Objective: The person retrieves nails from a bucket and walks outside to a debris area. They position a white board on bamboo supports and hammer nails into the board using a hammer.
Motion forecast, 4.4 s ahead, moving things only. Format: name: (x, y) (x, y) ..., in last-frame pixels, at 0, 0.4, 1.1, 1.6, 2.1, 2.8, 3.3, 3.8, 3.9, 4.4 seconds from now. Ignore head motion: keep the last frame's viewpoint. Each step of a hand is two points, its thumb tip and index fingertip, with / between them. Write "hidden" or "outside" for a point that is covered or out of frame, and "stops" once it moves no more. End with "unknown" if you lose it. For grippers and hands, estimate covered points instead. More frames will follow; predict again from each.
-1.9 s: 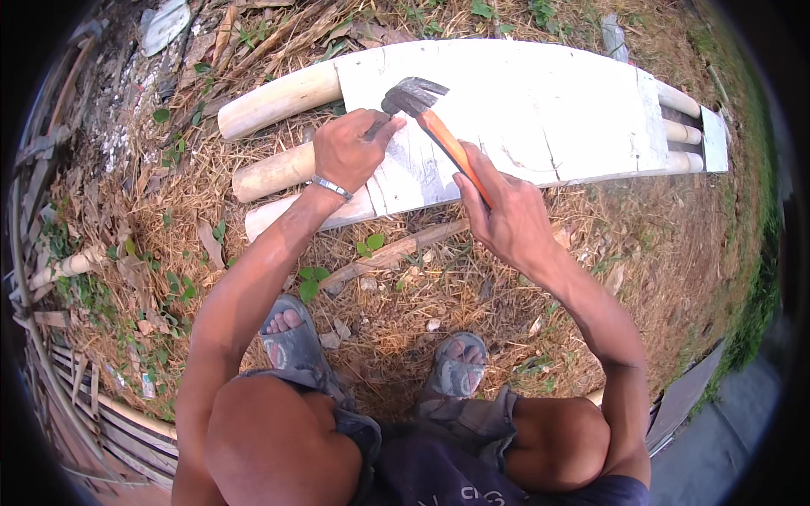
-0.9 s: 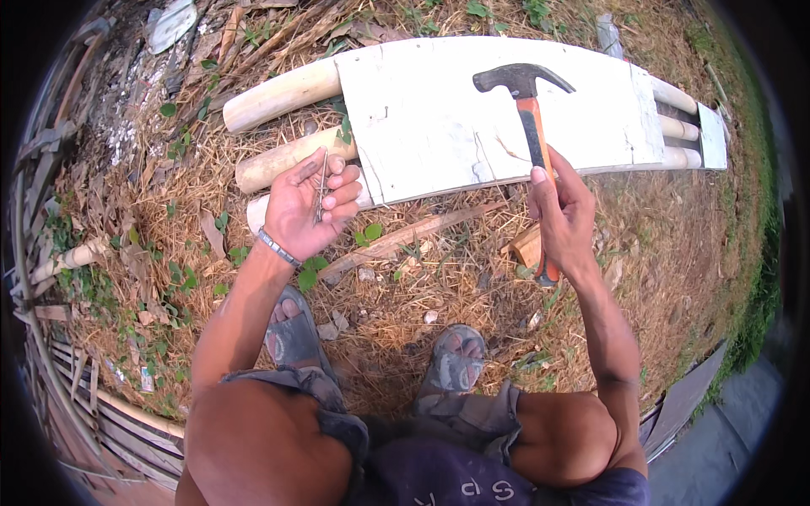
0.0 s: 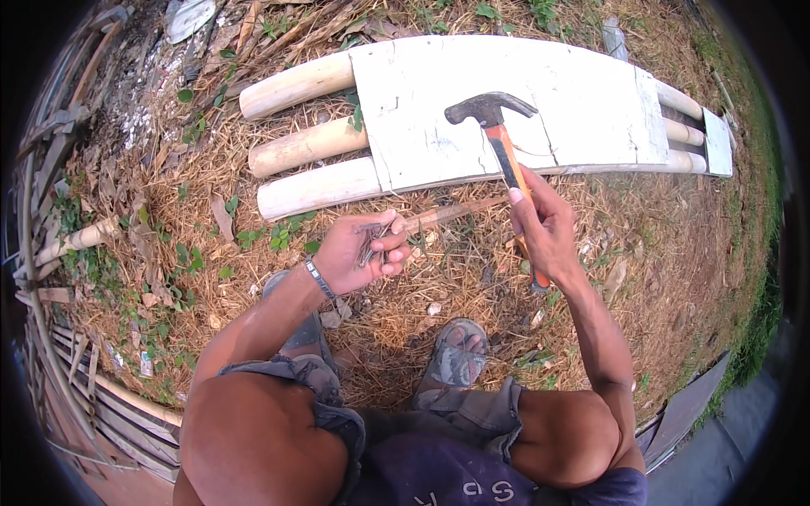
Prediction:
claw hammer with orange handle: (501, 145) (484, 149) (440, 111) (433, 106) (449, 98) (431, 109) (435, 102) (456, 91) (478, 107) (477, 102)
bunch of metal nails: (370, 245) (374, 190) (383, 112) (381, 115) (379, 118) (380, 118) (377, 115) (377, 113) (379, 113) hidden
single metal nail: (386, 228) (359, 168) (403, 101) stops
left hand: (392, 210)/(394, 227) (367, 167)/(359, 186) (403, 111)/(394, 107) (401, 109)/(393, 108) (399, 108)/(394, 109) (400, 109)/(394, 111) (399, 109)/(391, 110) (399, 106)/(390, 106) (401, 107)/(391, 106) (357, 127)/(347, 104)
right hand: (515, 195)/(510, 164) (501, 196)/(495, 167) (459, 166)/(463, 139) (461, 162)/(467, 138) (469, 153)/(478, 125) (459, 159)/(467, 133) (463, 152)/(468, 127) (465, 146)/(479, 117) (466, 153)/(476, 122) (486, 152)/(496, 135)

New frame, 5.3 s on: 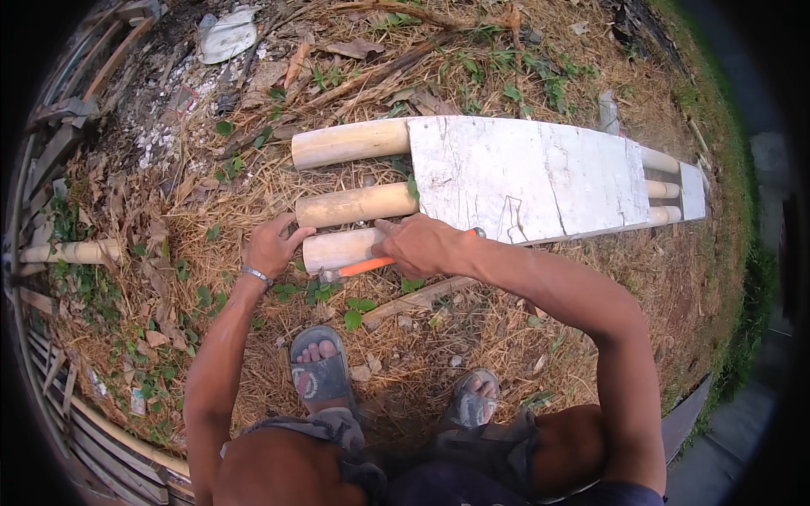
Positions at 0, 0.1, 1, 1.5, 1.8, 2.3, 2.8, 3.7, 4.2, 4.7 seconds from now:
claw hammer with orange handle: (370, 266) (371, 262) (362, 265) (463, 217) (493, 193) (481, 191) (497, 182) (492, 169) (482, 171) (506, 176)
left hand: (314, 232)/(302, 218) (314, 230)/(301, 222) (311, 210)/(308, 222) (309, 208)/(302, 229) (305, 207)/(298, 228) (306, 209)/(298, 230) (299, 210)/(294, 231) (304, 204)/(294, 229) (299, 207)/(286, 229) (298, 206)/(287, 226)
right hand: (403, 262)/(392, 255) (404, 262)/(392, 255) (393, 256)/(391, 249) (474, 255)/(486, 247) (496, 227)/(506, 224) (493, 224)/(506, 221) (506, 217)/(515, 209) (497, 195)/(510, 198) (487, 205)/(497, 199) (501, 202)/(510, 207)

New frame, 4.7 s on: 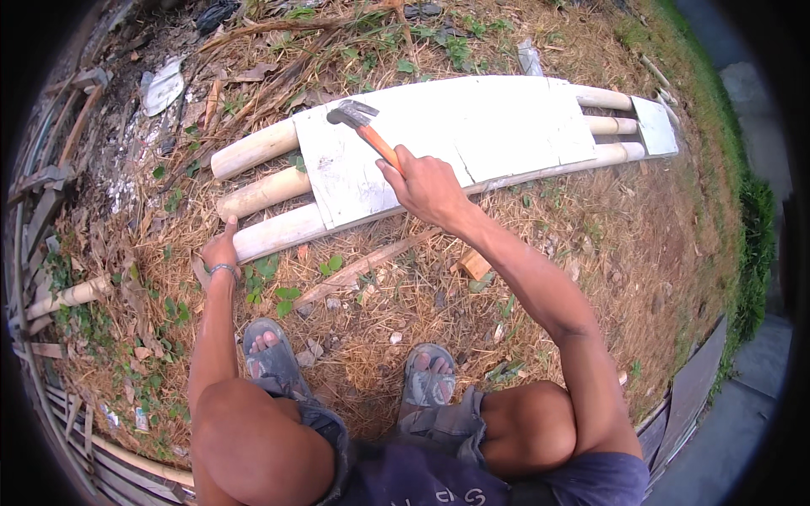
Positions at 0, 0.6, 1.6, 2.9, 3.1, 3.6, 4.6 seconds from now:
claw hammer with orange handle: (376, 140) (461, 216) (560, 297) stops
bunch of metal nails: hidden hidden (286, 229) (461, 304) (457, 303) (464, 326) (446, 280)
left hand: (235, 216)/(232, 237) (233, 215)/(230, 232) (316, 243)/(302, 256) (475, 264)/(501, 272) (465, 272)/(485, 281) (469, 279)/(478, 299) (476, 292)/(475, 288)
right hand: (383, 167)/(402, 170) (456, 232)/(470, 220) (518, 260)/(514, 239) (473, 301)/(479, 290) (479, 305)/(486, 297) (469, 318)/(472, 314) (494, 282)/(498, 282)

